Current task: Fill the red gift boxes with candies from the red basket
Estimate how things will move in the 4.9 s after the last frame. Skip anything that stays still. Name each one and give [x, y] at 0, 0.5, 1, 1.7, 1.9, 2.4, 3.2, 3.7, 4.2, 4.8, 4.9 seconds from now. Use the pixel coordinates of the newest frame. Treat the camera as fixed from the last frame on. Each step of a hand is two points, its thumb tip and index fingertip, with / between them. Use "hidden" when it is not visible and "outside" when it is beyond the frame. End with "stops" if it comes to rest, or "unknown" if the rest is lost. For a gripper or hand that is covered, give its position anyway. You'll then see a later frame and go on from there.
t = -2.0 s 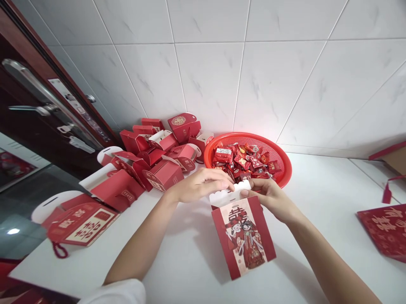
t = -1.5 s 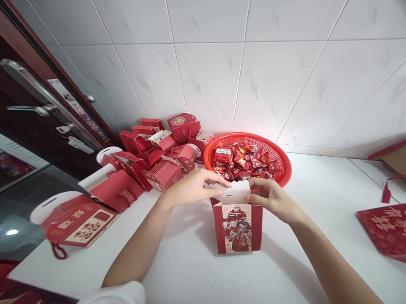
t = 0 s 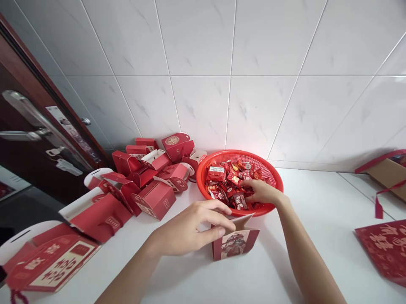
red candy packet with gold print: hidden [248, 184] [236, 179] stops
left hand: [226, 230]/[238, 235] [222, 197]/[225, 198] [240, 184]/[238, 180] [236, 178]/[232, 177] [236, 176]/[230, 175] [237, 180]/[232, 182] [235, 183]/[231, 175] [236, 184]/[231, 178] stops
right hand: [247, 199]/[238, 188] [249, 187]/[245, 184] [239, 177]/[237, 176] [241, 181]/[238, 178] [243, 179]/[241, 176] [245, 178]/[245, 173] [246, 178]/[245, 172] [246, 178]/[246, 173] [245, 178]/[246, 173] [242, 181]/[242, 175] [241, 183]/[242, 175]

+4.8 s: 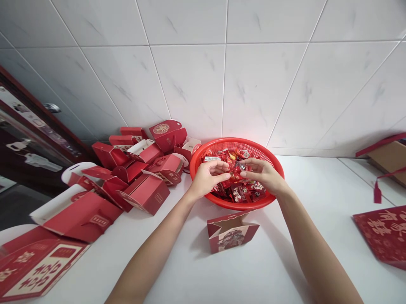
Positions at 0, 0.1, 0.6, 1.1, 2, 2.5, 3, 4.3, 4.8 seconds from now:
red candy packet with gold print: [234, 171] [234, 172] [234, 172] [234, 173] [219, 166] [222, 166] [222, 175] [218, 176] [220, 179]
dark red candy packet with white heart label: hidden hidden hidden hidden hidden hidden hidden [250, 161] [235, 168]
left hand: [234, 177]/[228, 169] [233, 178]/[229, 169] [234, 173]/[231, 170] [234, 174]/[230, 173] [227, 163]/[227, 164] [231, 166]/[228, 169] [235, 170]/[227, 178] [227, 163]/[225, 165] [228, 163]/[225, 171]
right hand: [239, 172]/[239, 165] [239, 175]/[239, 165] [240, 172]/[242, 163] [240, 174]/[242, 165] [242, 172]/[241, 164] [247, 167]/[250, 167] [235, 173]/[232, 167] [252, 162]/[255, 156] [238, 169]/[237, 164]

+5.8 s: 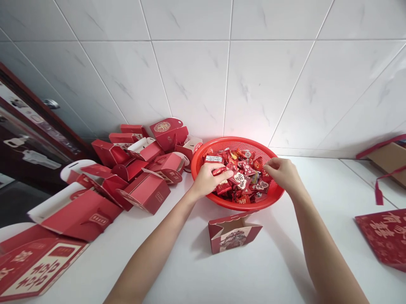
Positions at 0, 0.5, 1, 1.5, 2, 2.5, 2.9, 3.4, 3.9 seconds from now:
red candy packet with gold print: [222, 184] [207, 166] [198, 162] [198, 162] [195, 160] stops
dark red candy packet with white heart label: [238, 178] [216, 152] [203, 146] [204, 147] [198, 145] stops
left hand: [238, 173]/[225, 181] [209, 148]/[208, 148] [198, 145]/[198, 145] [198, 145]/[196, 147] [193, 146]/[192, 147] stops
right hand: [265, 166]/[264, 171] [255, 175]/[256, 181] [234, 151]/[224, 143] [222, 163]/[215, 152] [233, 156]/[229, 144] [224, 160]/[221, 156] [234, 149]/[227, 145] [233, 153]/[226, 147] [223, 152]/[216, 148]

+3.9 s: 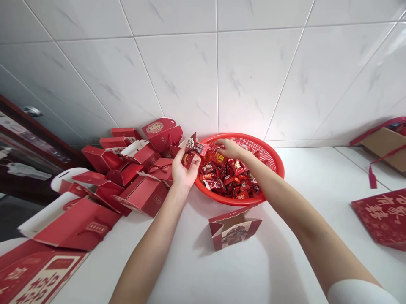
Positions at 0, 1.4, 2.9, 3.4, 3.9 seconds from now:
red candy packet with gold print: [189, 159] [204, 166] [217, 178] [215, 177] [206, 178]
dark red candy packet with white heart label: [192, 144] [212, 153] [231, 180] [230, 179] [222, 181]
translucent orange-red snack packet: [214, 149] [233, 138] [240, 152] [228, 144] [233, 155]
left hand: [187, 146]/[186, 147] [205, 148]/[203, 147] [230, 167]/[226, 170] [229, 164]/[224, 169] [222, 164]/[217, 171]
right hand: [219, 149]/[211, 146] [233, 137]/[235, 135] [238, 152]/[237, 148] [236, 151]/[230, 147] [234, 160]/[231, 149]

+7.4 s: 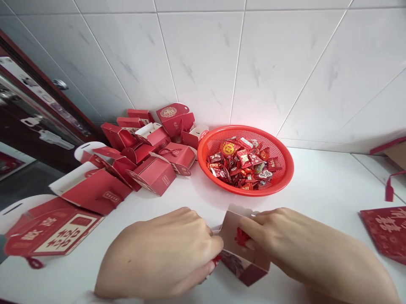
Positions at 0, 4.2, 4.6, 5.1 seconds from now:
red gift box with couple illustration: [244, 249] [237, 222] stops
dark red candy packet with white heart label: [216, 260] [203, 251] [201, 251] [215, 233]
left hand: [208, 257]/[200, 267] [209, 233]/[203, 246] [209, 233]/[201, 244] unknown
right hand: [253, 236]/[253, 258] [229, 230]/[236, 242] [236, 234]/[240, 248] unknown

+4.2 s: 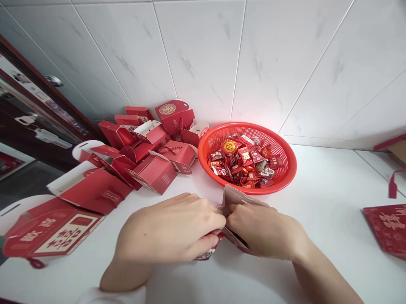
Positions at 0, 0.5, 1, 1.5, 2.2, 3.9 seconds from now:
red candy packet with gold print: hidden hidden hidden [208, 200] [219, 180] [228, 194]
dark red candy packet with white heart label: [206, 252] [204, 251] [217, 233] [233, 213] [250, 171] [243, 197]

